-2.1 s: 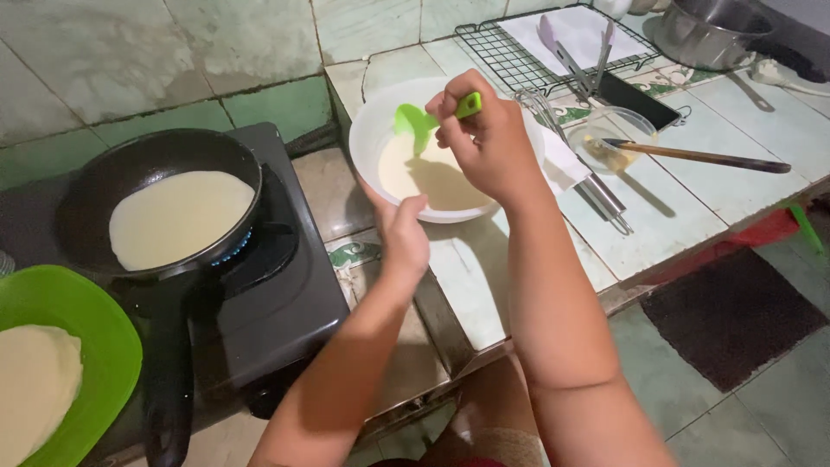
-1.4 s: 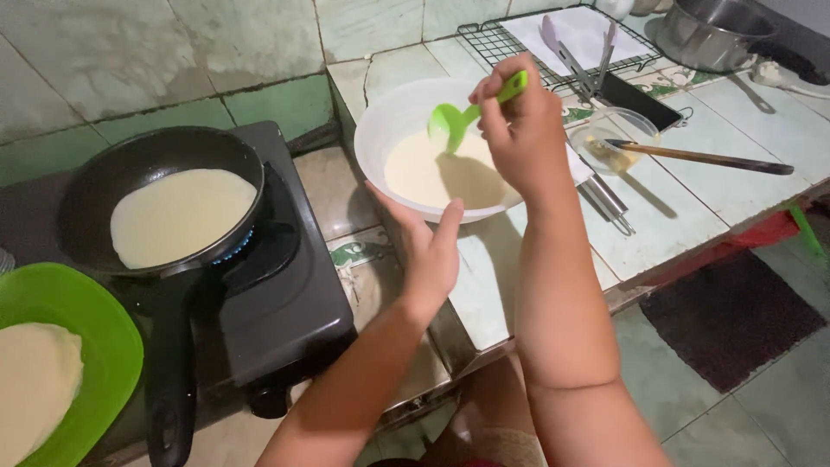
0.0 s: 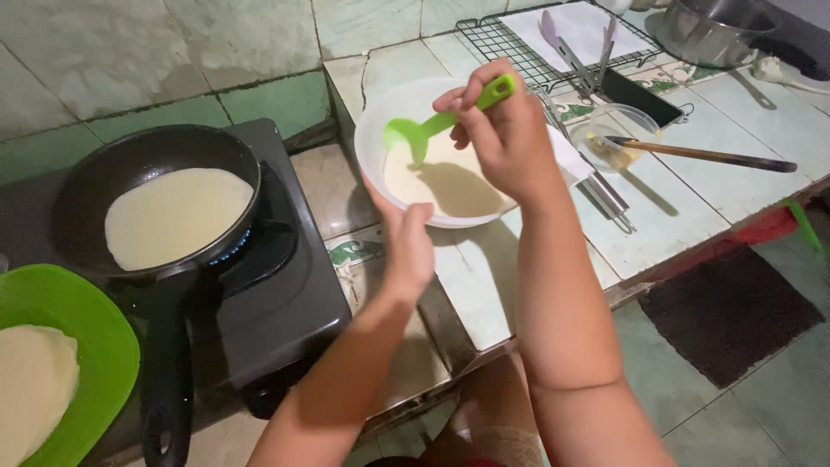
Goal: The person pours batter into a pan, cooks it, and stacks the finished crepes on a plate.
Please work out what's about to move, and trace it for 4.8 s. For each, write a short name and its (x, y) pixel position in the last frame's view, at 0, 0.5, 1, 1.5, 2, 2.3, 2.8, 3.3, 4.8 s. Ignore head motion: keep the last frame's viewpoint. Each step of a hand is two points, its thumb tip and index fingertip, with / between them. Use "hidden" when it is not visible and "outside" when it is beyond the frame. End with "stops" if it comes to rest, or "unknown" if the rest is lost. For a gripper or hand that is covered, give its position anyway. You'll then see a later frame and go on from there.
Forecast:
green plastic ladle: (444, 119) (499, 139) (503, 115) (523, 138) (496, 115) (502, 132) (483, 109) (520, 129) (489, 116)
left hand: (425, 209)/(369, 160) (395, 192)/(369, 159) (454, 238)/(378, 175) (453, 228)/(378, 176) (451, 225)/(377, 177) (453, 226)/(377, 177) (452, 226)/(376, 177) (452, 227)/(375, 177) (424, 236)/(372, 144)
right hand: (461, 101)/(475, 98) (523, 93)/(534, 82) (523, 74)/(538, 68) (551, 88)/(561, 74) (514, 75)/(532, 69) (520, 87)/(535, 76) (498, 78)/(510, 69) (539, 73)/(553, 69) (512, 88)/(529, 87)

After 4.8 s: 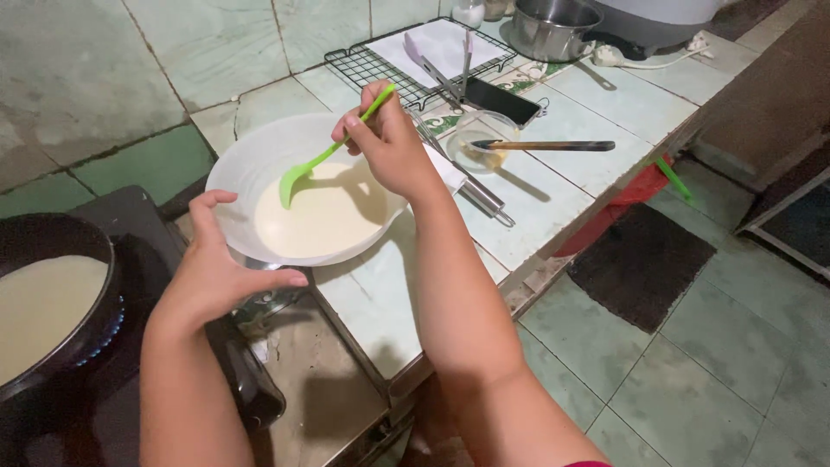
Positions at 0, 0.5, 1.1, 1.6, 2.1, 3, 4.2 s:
green plastic ladle: (335, 145) (359, 138) (342, 155) (337, 142) (336, 138) (364, 141) (360, 131)
left hand: (301, 276)/(225, 194) (297, 266)/(213, 215) (297, 272)/(217, 216) (284, 272)/(216, 203) (293, 270)/(221, 203) (304, 268)/(232, 210) (191, 342)/(143, 299)
right hand: (349, 115)/(366, 110) (349, 98)/(365, 89) (364, 104)/(374, 97) (376, 91)/(376, 89) (364, 98)/(368, 94) (393, 84)/(397, 86) (398, 79)/(429, 84)

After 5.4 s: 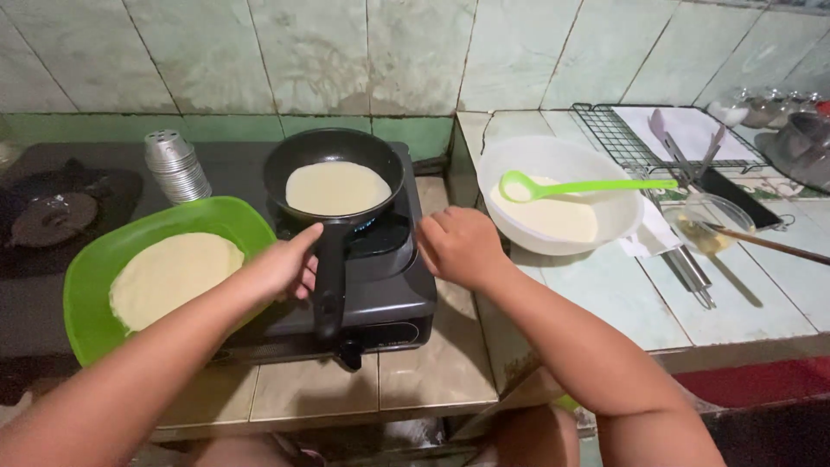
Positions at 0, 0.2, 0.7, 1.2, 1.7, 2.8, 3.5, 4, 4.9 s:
left hand: (317, 227)/(317, 273) (328, 218)/(334, 261) (348, 235)/(352, 258) (348, 237)/(354, 259) (348, 231)/(351, 249) (356, 239)/(357, 250) stops

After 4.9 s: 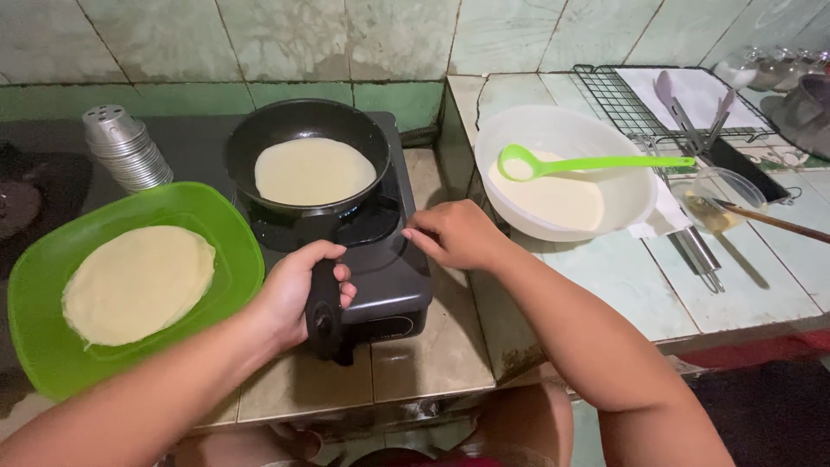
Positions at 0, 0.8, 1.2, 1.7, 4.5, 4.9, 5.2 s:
left hand: (338, 247)/(343, 256) (344, 251)/(336, 270) (343, 251)/(337, 267) (348, 248)/(347, 265) (355, 257)/(357, 270) (352, 256)/(350, 273) (350, 256)/(346, 271)

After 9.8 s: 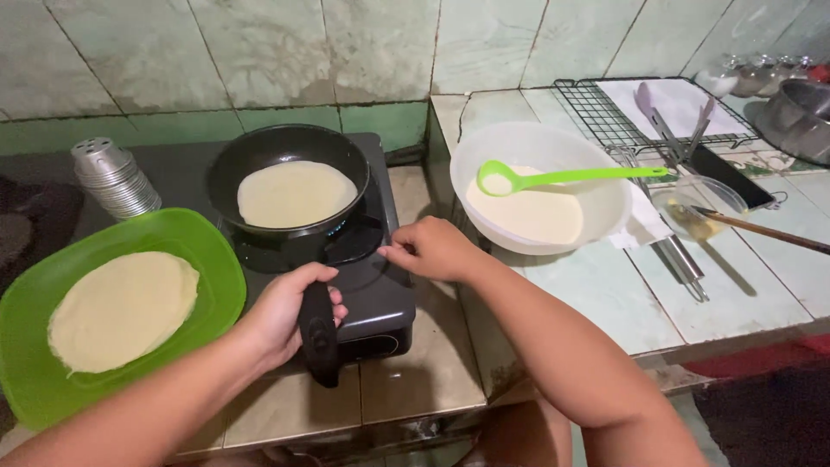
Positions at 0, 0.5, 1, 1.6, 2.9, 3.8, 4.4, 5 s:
left hand: (329, 270)/(333, 284) (332, 271)/(336, 287) (334, 273)/(337, 286) (335, 273)/(338, 288) (337, 272)/(341, 286) (337, 272)/(340, 287) (345, 271)/(350, 287) (346, 270)/(350, 285)

